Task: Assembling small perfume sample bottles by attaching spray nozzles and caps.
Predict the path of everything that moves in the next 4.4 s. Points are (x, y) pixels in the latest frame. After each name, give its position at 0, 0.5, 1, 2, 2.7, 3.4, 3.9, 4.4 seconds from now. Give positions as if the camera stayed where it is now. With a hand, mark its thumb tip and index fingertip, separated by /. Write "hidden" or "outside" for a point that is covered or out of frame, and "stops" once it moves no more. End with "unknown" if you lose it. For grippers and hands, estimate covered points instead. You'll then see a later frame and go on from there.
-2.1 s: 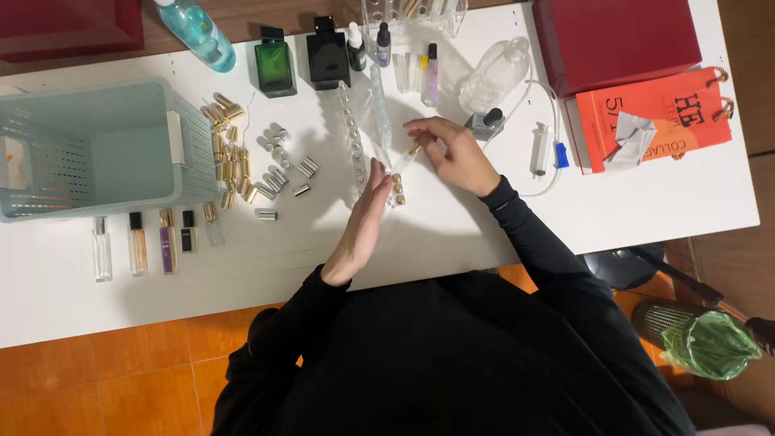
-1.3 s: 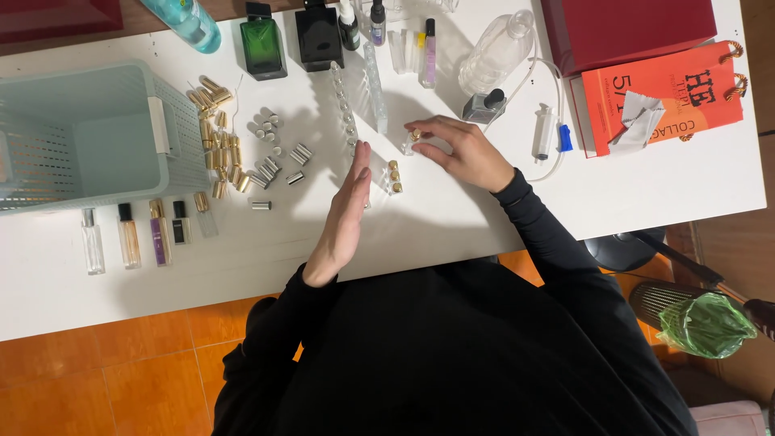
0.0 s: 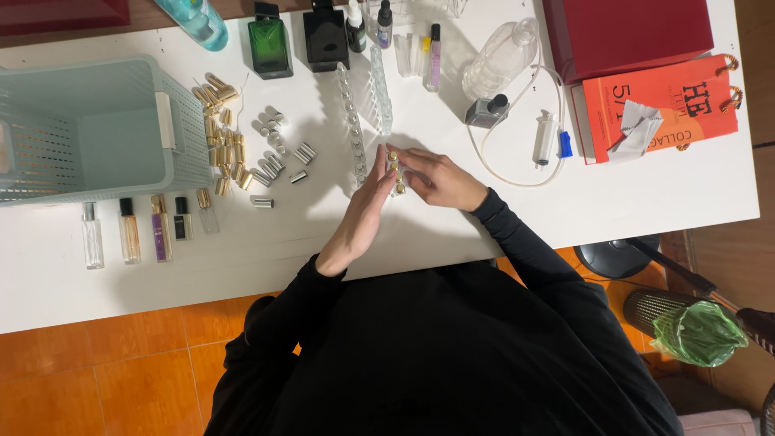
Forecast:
clear glass vial: (386, 122) (386, 122) (391, 132) (105, 143) (129, 137) (335, 142) (378, 143) (391, 150)
gold spray nozzle with dip tube: hidden hidden hidden hidden hidden (459, 76) (477, 66) (411, 144)
left hand: (389, 175)/(378, 147) (366, 181)/(355, 139) (359, 165)/(348, 125) (118, 138)/(86, 144) (156, 137)/(120, 125) (347, 144)/(327, 128) (385, 152)/(365, 134) (404, 153)/(390, 136)
right hand: (413, 179)/(393, 149) (398, 134)/(391, 111) (400, 142)/(399, 128) (239, 114)/(233, 108) (261, 136)/(254, 123) (449, 91)/(452, 59) (481, 78)/(481, 55) (420, 149)/(416, 129)

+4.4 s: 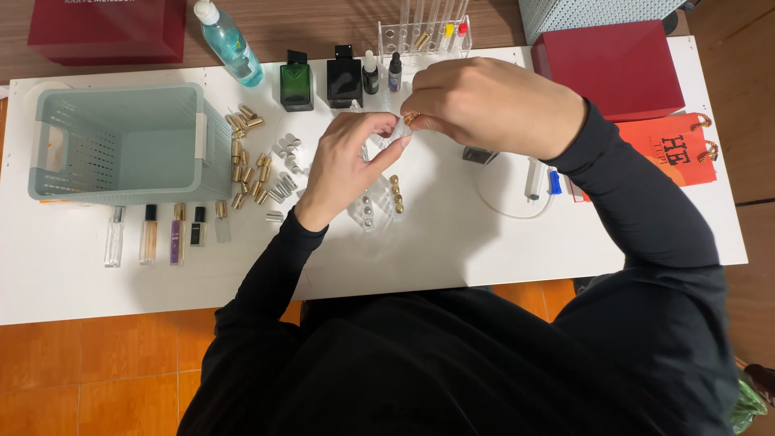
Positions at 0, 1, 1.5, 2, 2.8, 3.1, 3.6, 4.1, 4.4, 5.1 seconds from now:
clear glass vial: (395, 130) (394, 143) (389, 138) (398, 142) (400, 169) (402, 170) (391, 169) stops
gold spray nozzle with dip tube: (411, 119) hidden hidden (401, 134) (402, 163) (404, 165) (393, 166) stops
clear glass vial: hidden hidden hidden hidden (396, 137) (396, 137) (396, 137) (396, 148) (346, 136) (160, 142)
left hand: (406, 143)/(395, 127) (404, 154)/(389, 139) (402, 152)/(392, 133) (394, 152)/(386, 122) (391, 160)/(396, 150) (394, 162)/(398, 153) (375, 159)/(379, 144) (345, 160)/(352, 142) (362, 159)/(343, 121) (190, 154)/(173, 147)
right hand: (418, 128)/(416, 113) (405, 134)/(453, 118) (400, 134)/(426, 122) (406, 145)/(404, 131) (409, 178)/(403, 164) (410, 179)/(403, 165) (420, 157)/(408, 148) (399, 159)/(402, 144) (371, 140)/(370, 125) (213, 130)/(215, 128)

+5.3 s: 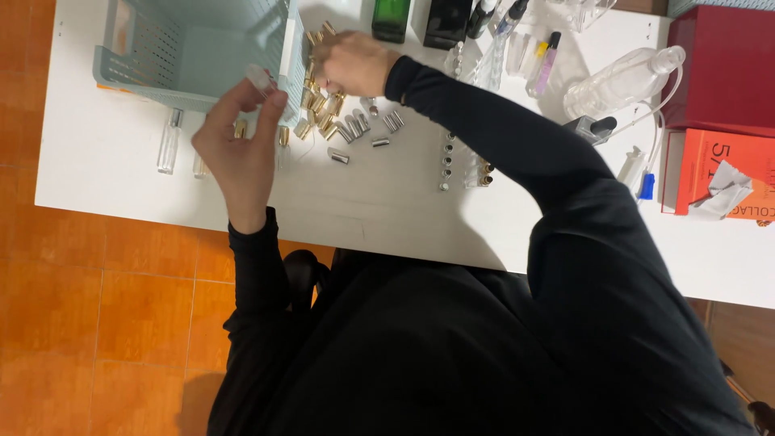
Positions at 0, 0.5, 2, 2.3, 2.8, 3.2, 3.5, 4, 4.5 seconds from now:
clear glass vial: (262, 81) (316, 88) (498, 120) (508, 127) (507, 132) (510, 135) (514, 139) (472, 118) (422, 125)
gold spray nozzle with dip tube: hidden hidden (596, 81) (548, 103) (545, 116) (543, 127) (541, 130) (476, 113) (442, 107)
left hand: (282, 96)/(264, 82) (328, 104)/(315, 89) (497, 138)/(493, 111) (508, 144)/(503, 118) (519, 149)/(513, 125) (518, 150)/(509, 127) (527, 152)/(521, 131) (486, 130)/(479, 108) (450, 125)/(440, 103)
right hand: (331, 89)/(330, 84) (370, 63)/(365, 53) (622, 99)/(634, 83) (573, 121)/(572, 103) (542, 139)/(571, 120) (552, 156)/(574, 116) (546, 146)/(583, 120) unknown

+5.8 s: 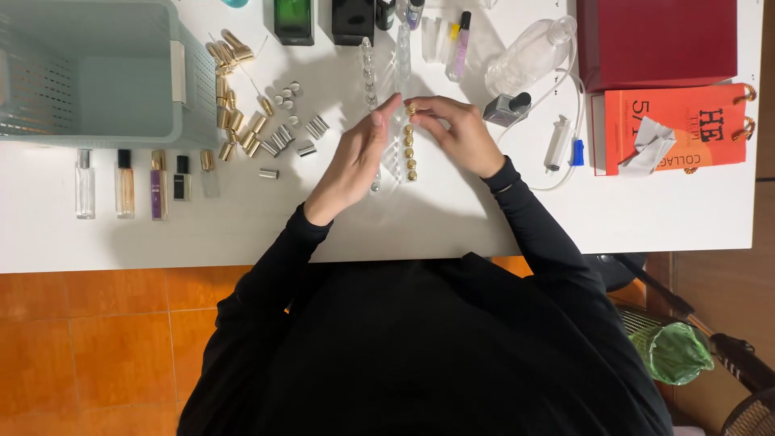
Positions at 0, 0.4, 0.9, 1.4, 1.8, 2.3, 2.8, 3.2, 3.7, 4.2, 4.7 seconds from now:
clear glass vial: (408, 117) (404, 126) (402, 130) (394, 125) stops
gold spray nozzle with dip tube: (411, 109) (405, 120) (403, 125) (395, 122) stops
clear glass vial: (403, 82) (403, 82) (403, 82) (403, 82) (403, 88) (260, 98) (115, 145) (157, 136) (282, 130) (346, 141) (370, 141)
gold spray nozzle with dip tube: hidden hidden hidden hidden hidden hidden hidden (221, 46) (368, 58) (412, 103) (386, 136)
left hand: (379, 114)/(396, 98) (396, 124)/(401, 108) (396, 126)/(399, 108) (385, 123)/(383, 97) (347, 114)/(355, 81) (306, 111)/(283, 82) (171, 150)/(148, 138) (208, 142)/(184, 122) (313, 132)/(297, 107) (367, 144)/(356, 116) (386, 146)/(372, 119)
right hand: (414, 122)/(411, 103) (410, 138)/(405, 116) (407, 140)/(402, 118) (418, 105)/(410, 83) (405, 100)/(409, 80) (296, 97)/(290, 72) (239, 93)/(255, 70) (224, 53)/(229, 46) (380, 65)/(379, 47) (410, 110)/(411, 97) (409, 134)/(383, 119)

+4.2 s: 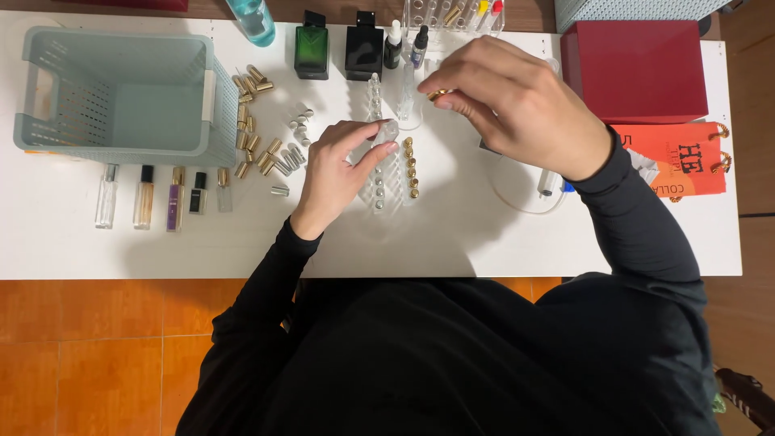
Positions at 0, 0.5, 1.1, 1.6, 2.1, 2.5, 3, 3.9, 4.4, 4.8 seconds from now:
clear glass vial: (380, 134) (399, 136) (412, 138) (417, 136) (422, 108) (431, 98) (411, 132) (407, 142) (405, 136) (405, 136)
gold spray nozzle with dip tube: (441, 93) (419, 126) (430, 124) (439, 123) (435, 94) (437, 87) (414, 124) (409, 135) stops
left hand: (392, 146)/(384, 123) (408, 149)/(397, 126) (421, 149)/(409, 129) (425, 147)/(414, 128) (427, 124)/(418, 96) (434, 113)/(427, 79) (388, 131)/(393, 110) (403, 149)/(395, 136) (369, 142)/(357, 110) (378, 138)/(368, 98)
right hand: (437, 103)/(438, 92) (433, 127)/(413, 113) (419, 126)/(465, 107) (427, 131)/(461, 107) (436, 109)/(462, 93) (429, 121)/(431, 98) (414, 144)/(414, 129) (423, 152)/(409, 142) (410, 111)/(410, 94) (414, 109)/(419, 96)

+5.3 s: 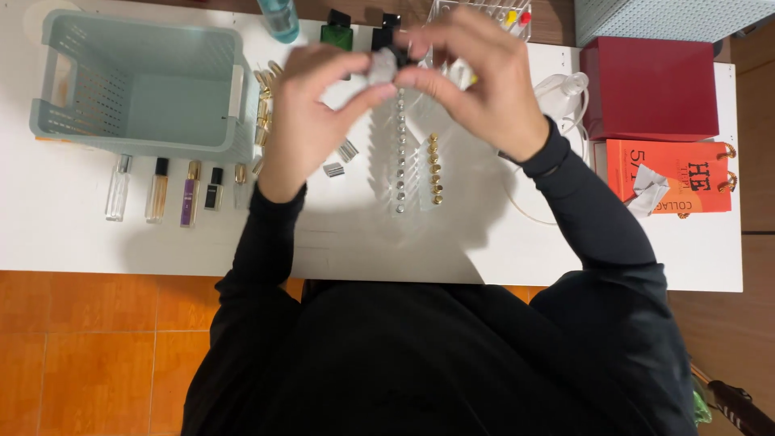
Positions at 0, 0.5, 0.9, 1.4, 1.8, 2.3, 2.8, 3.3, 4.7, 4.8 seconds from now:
clear glass vial: (383, 69) (249, 74) (213, 58) (252, 19) (315, 42) (435, 112) (437, 120) (448, 122) (462, 122) (461, 118)
gold spray nozzle with dip tube: hidden hidden hidden hidden (394, 22) (559, 20) (504, 66) (469, 111) (487, 109) (481, 106)
left hand: (387, 92)/(368, 66) (252, 65)/(234, 54) (235, 53)/(216, 53) (274, 49)/(250, 29) (338, 64)/(323, 36) (439, 135)/(430, 109) (440, 142)/(430, 117) (453, 139)/(440, 120) (456, 135)/(456, 115) (455, 132)/(455, 111)
right hand: (405, 84)/(406, 48) (305, 94)/(312, 85) (279, 94)/(268, 72) (303, 126)/(295, 113) (398, 42)/(398, 21) (558, 37)/(576, 12) (508, 74)/(522, 53) (458, 124)/(467, 100) (460, 121)/(472, 84) (465, 120)/(474, 84)

